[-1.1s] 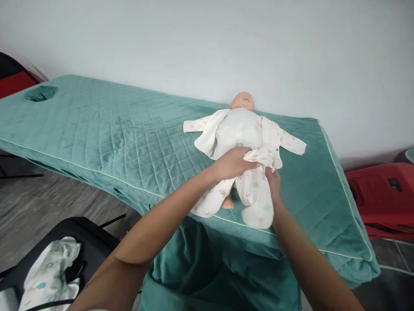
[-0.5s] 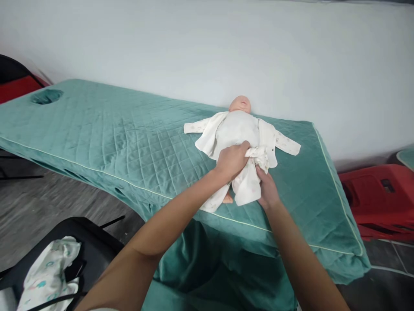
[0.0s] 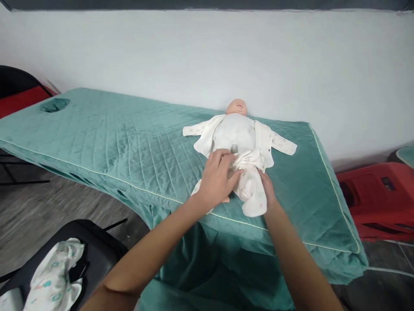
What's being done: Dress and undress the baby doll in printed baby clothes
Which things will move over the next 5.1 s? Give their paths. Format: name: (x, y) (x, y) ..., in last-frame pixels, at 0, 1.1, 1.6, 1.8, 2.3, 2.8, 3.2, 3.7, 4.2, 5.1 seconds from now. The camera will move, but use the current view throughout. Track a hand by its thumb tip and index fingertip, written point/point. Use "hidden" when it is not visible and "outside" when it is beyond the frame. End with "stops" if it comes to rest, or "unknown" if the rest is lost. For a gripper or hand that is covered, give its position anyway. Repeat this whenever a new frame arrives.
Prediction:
white printed baby pants: (248, 180) (242, 178) (239, 177) (238, 176) (236, 175) (233, 172) (237, 172) (240, 166) (238, 161) (225, 164)
left hand: (243, 171)/(238, 163) (241, 177)/(237, 185) (247, 190)/(250, 197) (250, 193)/(249, 199) (247, 181)/(245, 175) (251, 188)/(244, 195) (242, 177)/(240, 183) (246, 165)/(241, 167) (243, 163)/(238, 165) (233, 148)/(234, 142)

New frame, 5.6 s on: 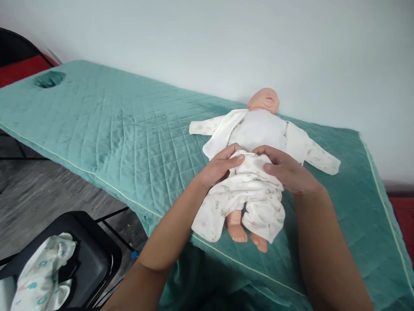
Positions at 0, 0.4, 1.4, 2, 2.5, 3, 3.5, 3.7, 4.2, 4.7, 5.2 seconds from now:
white printed baby pants: (243, 192) (243, 193) (248, 196) (251, 207) (258, 236) (250, 230) (252, 231) (252, 227) (247, 207) (248, 196) (249, 196)
left hand: (247, 156)/(242, 160) (251, 160)/(247, 160) (250, 186)/(255, 168) (244, 174)/(249, 170) (239, 263)/(237, 238) (222, 235)/(222, 236) (226, 234)/(226, 232) (223, 223)/(221, 216) (217, 179)/(221, 173) (226, 158)/(227, 153) (227, 161)/(228, 157)
right hand: (259, 168)/(249, 158) (256, 171)/(254, 164) (258, 168)/(252, 159) (248, 185)/(239, 172) (250, 200)/(247, 200) (244, 206)/(252, 205) (247, 207)/(255, 203) (246, 207)/(254, 204) (245, 202)/(233, 189) (246, 184)/(247, 183) (254, 174)/(253, 177)

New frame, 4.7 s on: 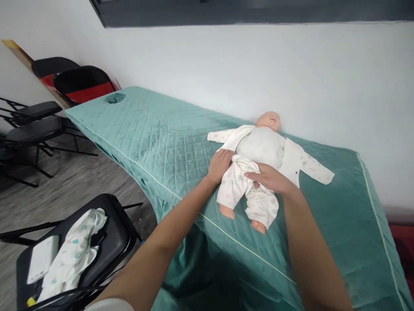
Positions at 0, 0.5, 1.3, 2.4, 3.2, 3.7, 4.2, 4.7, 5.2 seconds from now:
left hand: (232, 159)/(234, 156) (234, 161)/(234, 158) (239, 168)/(240, 169) (234, 147)/(234, 148) (232, 155)/(235, 154) (232, 156)/(235, 156) unknown
right hand: (245, 174)/(246, 177) (250, 166)/(251, 171) (249, 179)/(247, 172) (276, 160)/(274, 161) (270, 170)/(274, 174) (276, 163)/(281, 168) (270, 171)/(272, 167) (269, 166)/(267, 161) (266, 168)/(264, 161)

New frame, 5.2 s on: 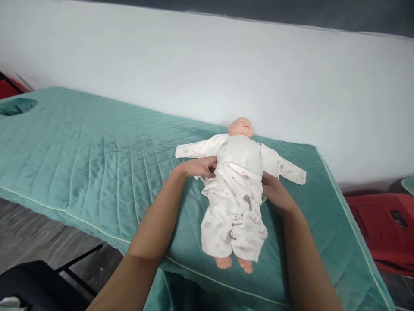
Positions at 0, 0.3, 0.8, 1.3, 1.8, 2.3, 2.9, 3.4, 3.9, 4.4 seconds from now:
left hand: (214, 179)/(221, 171) (213, 176)/(220, 171) (218, 172)/(220, 172) (218, 172)/(221, 175) (222, 162)/(220, 162) (231, 170)/(229, 171) (222, 158)/(220, 159) (212, 166)/(217, 163) unknown
right hand: (251, 185)/(246, 174) (250, 184)/(245, 174) (250, 181)/(248, 173) (252, 179)/(249, 173) (264, 174)/(264, 174) (252, 181)/(259, 184) (262, 160)/(265, 164) (257, 180)/(259, 178) (253, 177)/(253, 171) (253, 176)/(251, 170)

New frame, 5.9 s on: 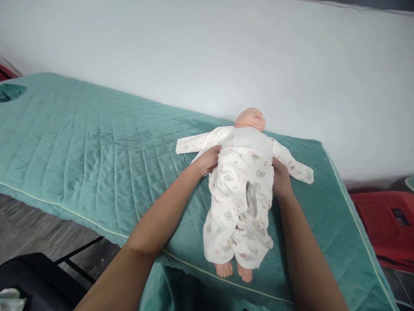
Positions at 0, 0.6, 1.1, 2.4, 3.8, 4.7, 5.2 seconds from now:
left hand: (235, 158)/(237, 156) (224, 163)/(234, 157) (220, 149)/(222, 153) (237, 141)/(230, 144) (229, 142)/(226, 145) (221, 149)/(223, 151) (219, 159)/(224, 155)
right hand: (259, 165)/(256, 160) (258, 166)/(256, 161) (265, 163)/(264, 161) (259, 149)/(262, 157) (263, 168)/(262, 163) (262, 170)/(260, 168) (263, 162)/(261, 161)

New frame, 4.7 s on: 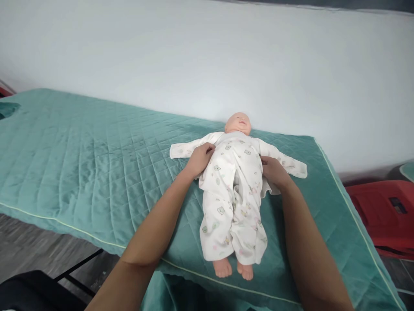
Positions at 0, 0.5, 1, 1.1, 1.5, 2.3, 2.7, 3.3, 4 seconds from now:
left hand: (214, 152)/(216, 153) (212, 161)/(217, 158) (213, 163)/(218, 158) (214, 163)/(217, 157) (213, 158)/(215, 156) (218, 160)/(224, 160) (223, 161)/(227, 154) unknown
right hand: (255, 169)/(254, 168) (257, 161)/(254, 160) (256, 158)/(256, 156) (257, 160)/(257, 159) (257, 158)/(257, 161) (253, 162)/(252, 163) (254, 161)/(252, 155) (250, 165)/(248, 159) (248, 158)/(246, 157)

